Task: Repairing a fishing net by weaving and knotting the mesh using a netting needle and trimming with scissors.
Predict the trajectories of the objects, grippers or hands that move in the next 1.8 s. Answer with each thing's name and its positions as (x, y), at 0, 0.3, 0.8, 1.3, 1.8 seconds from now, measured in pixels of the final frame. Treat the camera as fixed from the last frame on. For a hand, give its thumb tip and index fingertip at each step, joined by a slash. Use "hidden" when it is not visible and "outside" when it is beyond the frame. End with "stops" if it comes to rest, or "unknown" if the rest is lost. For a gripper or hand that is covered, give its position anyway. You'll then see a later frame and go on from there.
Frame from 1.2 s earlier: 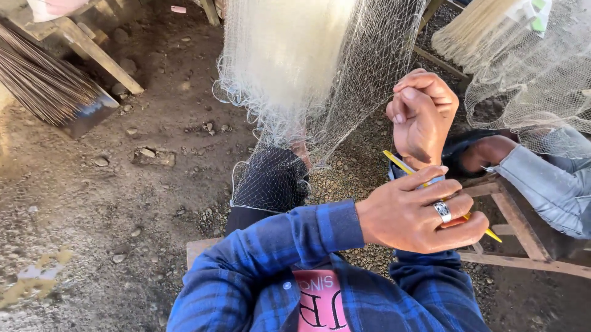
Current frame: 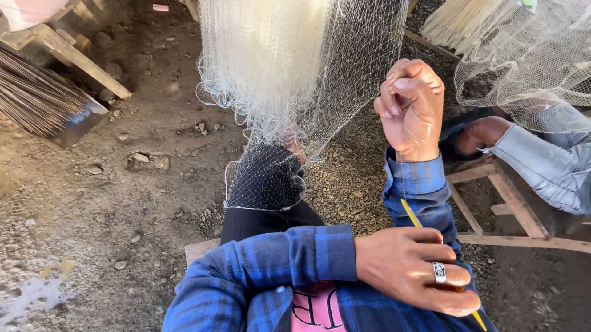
yellow netting needle: (444, 265) (446, 271) (446, 275) (444, 276) (418, 188)
left hand: (474, 296)/(468, 298) (472, 301)/(472, 303) (469, 305)/(473, 309) (468, 305)/(467, 311) (438, 206)/(454, 192)

